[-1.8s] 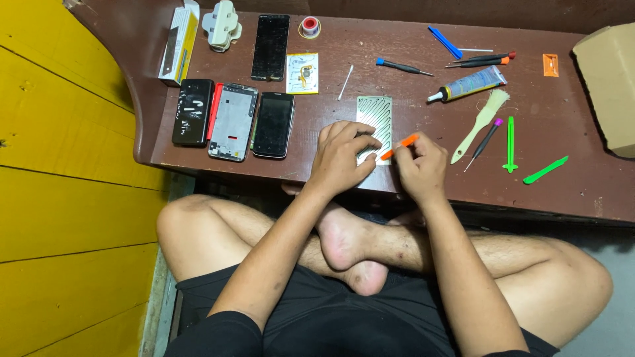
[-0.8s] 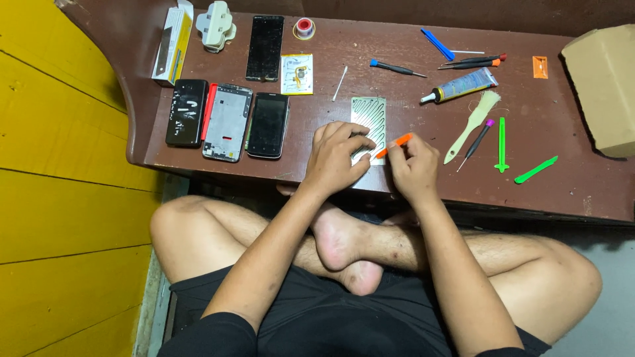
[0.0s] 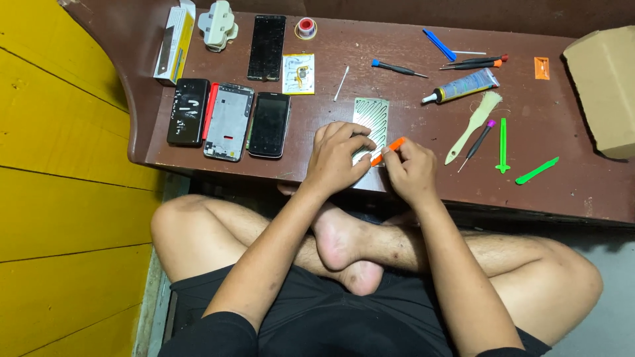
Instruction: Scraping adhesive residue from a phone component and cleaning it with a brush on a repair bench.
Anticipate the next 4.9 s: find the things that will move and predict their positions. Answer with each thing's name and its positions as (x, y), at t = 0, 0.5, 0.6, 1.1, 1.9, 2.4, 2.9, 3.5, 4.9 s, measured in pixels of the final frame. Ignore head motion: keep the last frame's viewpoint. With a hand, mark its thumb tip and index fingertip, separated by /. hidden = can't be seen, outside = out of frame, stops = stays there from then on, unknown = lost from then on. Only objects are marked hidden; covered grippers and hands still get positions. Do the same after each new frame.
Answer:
orange plastic pry tool: (389, 151) (392, 149) (400, 144) (393, 148) (402, 143) (398, 147) (394, 150) (400, 144) (388, 154)
right hand: (386, 150)/(391, 159) (390, 146)/(392, 156) (401, 144)/(398, 151) (392, 147)/(391, 156) (400, 142)/(399, 154) (396, 144)/(398, 158) (392, 149)/(392, 159) (398, 144)/(398, 156) (387, 153)/(392, 165)

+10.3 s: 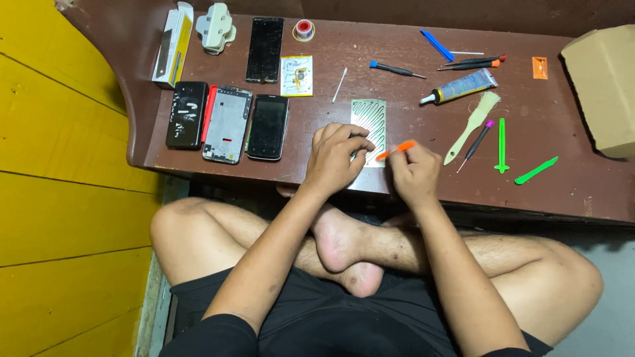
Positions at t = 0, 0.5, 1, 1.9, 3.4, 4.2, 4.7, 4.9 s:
orange plastic pry tool: (396, 150) (399, 149) (402, 148) (402, 150) (393, 178) (390, 178) (391, 175) (394, 170)
left hand: (363, 154)/(369, 153) (364, 154)/(369, 153) (364, 154)/(370, 152) (364, 154)/(370, 152) (373, 168)/(375, 158) stops
right hand: (397, 148)/(397, 162) (398, 147)/(398, 163) (400, 146)/(402, 159) (400, 150)/(395, 158) (392, 182)/(397, 181) (388, 180)/(395, 182) (388, 178)/(398, 180) (390, 172)/(398, 173)

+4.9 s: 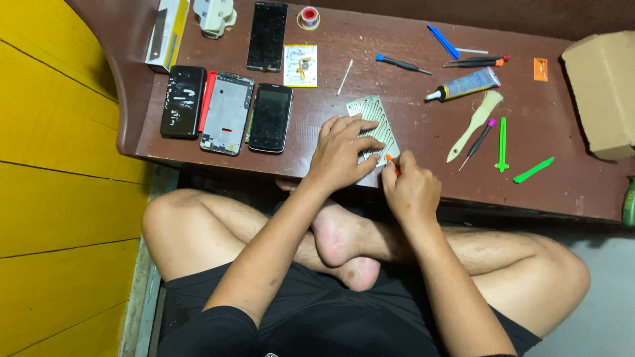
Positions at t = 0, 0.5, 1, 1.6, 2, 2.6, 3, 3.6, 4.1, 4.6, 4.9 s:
orange plastic pry tool: (394, 165) (390, 167) (393, 165) (396, 155) (398, 149) (398, 169) (394, 169) (417, 156) (408, 153) (400, 151) (399, 148)
left hand: (376, 160)/(377, 152) (376, 160)/(377, 151) (377, 160)/(377, 152) (376, 161)/(377, 154) (374, 161)/(375, 153) (373, 160)/(374, 153) (374, 160)/(374, 154) (389, 170)/(381, 152) (379, 164)/(376, 160) (378, 163)/(374, 159) (377, 157)/(373, 156)
right hand: (390, 167)/(398, 168) (389, 170)/(397, 173) (390, 167)/(398, 170) (396, 160)/(404, 163) (397, 156)/(404, 159) (392, 171)/(396, 167) (389, 172)/(393, 167) (418, 159)/(418, 151) (414, 151)/(409, 146) (396, 153)/(399, 155) (390, 150)/(399, 164)

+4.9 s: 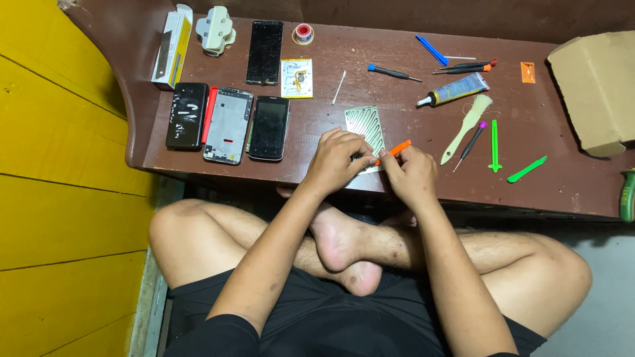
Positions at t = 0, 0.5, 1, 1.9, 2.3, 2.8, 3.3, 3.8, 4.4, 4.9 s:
orange plastic pry tool: (394, 152) (394, 153) (394, 155) (399, 152) (399, 153) (401, 153) (401, 162) (397, 163) (396, 164) (392, 173)
left hand: (373, 161)/(368, 161) (348, 132)/(349, 134) (356, 136)/(344, 112) (365, 147)/(351, 120) (367, 148)/(352, 121) (366, 149)/(351, 121) (367, 147)/(350, 114) (367, 150)/(354, 122) stops
right hand: (386, 154)/(395, 168) (387, 154)/(396, 168) (384, 155)/(400, 177) (388, 151)/(401, 169) (389, 153)/(395, 167) (391, 151)/(392, 157) (391, 160)/(388, 154) (387, 162)/(387, 157) (387, 164)/(387, 159) (386, 166)/(385, 164)

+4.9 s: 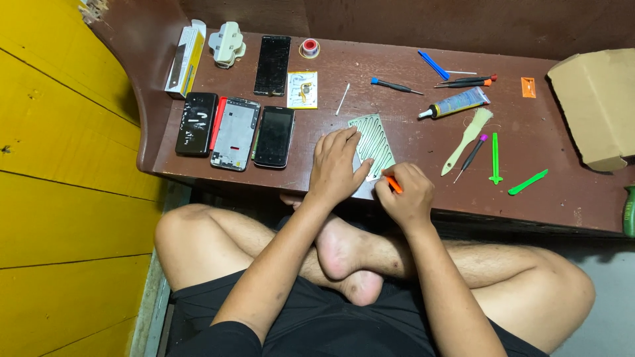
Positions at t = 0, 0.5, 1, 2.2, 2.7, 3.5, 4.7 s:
left hand: (370, 160)/(358, 135) (375, 167)/(357, 136) (372, 164)/(357, 136) (371, 163)/(357, 137) (371, 165)/(357, 137) (370, 165)/(356, 137) (352, 141)/(353, 138)

